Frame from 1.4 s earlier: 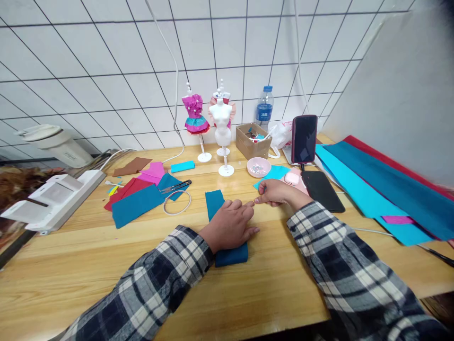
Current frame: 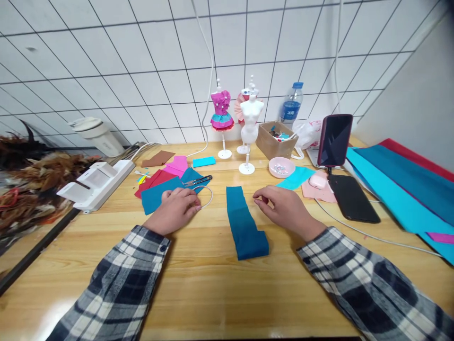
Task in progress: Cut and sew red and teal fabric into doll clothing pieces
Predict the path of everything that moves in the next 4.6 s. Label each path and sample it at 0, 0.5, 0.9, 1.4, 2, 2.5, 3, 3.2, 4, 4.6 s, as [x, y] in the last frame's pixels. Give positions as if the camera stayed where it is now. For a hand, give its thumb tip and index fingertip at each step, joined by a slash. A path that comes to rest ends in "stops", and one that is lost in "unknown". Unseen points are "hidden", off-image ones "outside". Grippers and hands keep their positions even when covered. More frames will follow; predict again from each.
thin white tape roll: [199, 197] [233, 202] [237, 205] [233, 203] [229, 203] [229, 209] [205, 193] [196, 191] stops
small white piece of tape: hidden hidden hidden hidden hidden hidden [248, 206] [242, 212] [234, 210] [239, 213]
left hand: [200, 205]/[199, 207] [230, 217]/[233, 211] [233, 225]/[242, 208] [234, 224]/[241, 207] [233, 221]/[239, 206] [233, 217]/[233, 220] [207, 197]/[208, 199] [201, 197]/[199, 186] [233, 217]/[244, 216] [238, 226]/[248, 222]
right hand: [258, 200]/[256, 199] [240, 217]/[242, 191] [240, 213]/[246, 205] [241, 213]/[244, 202] [242, 211]/[241, 197] [242, 214]/[242, 217] [254, 209]/[253, 212] [246, 209]/[248, 213] [249, 210]/[243, 203] [243, 220]/[243, 221]

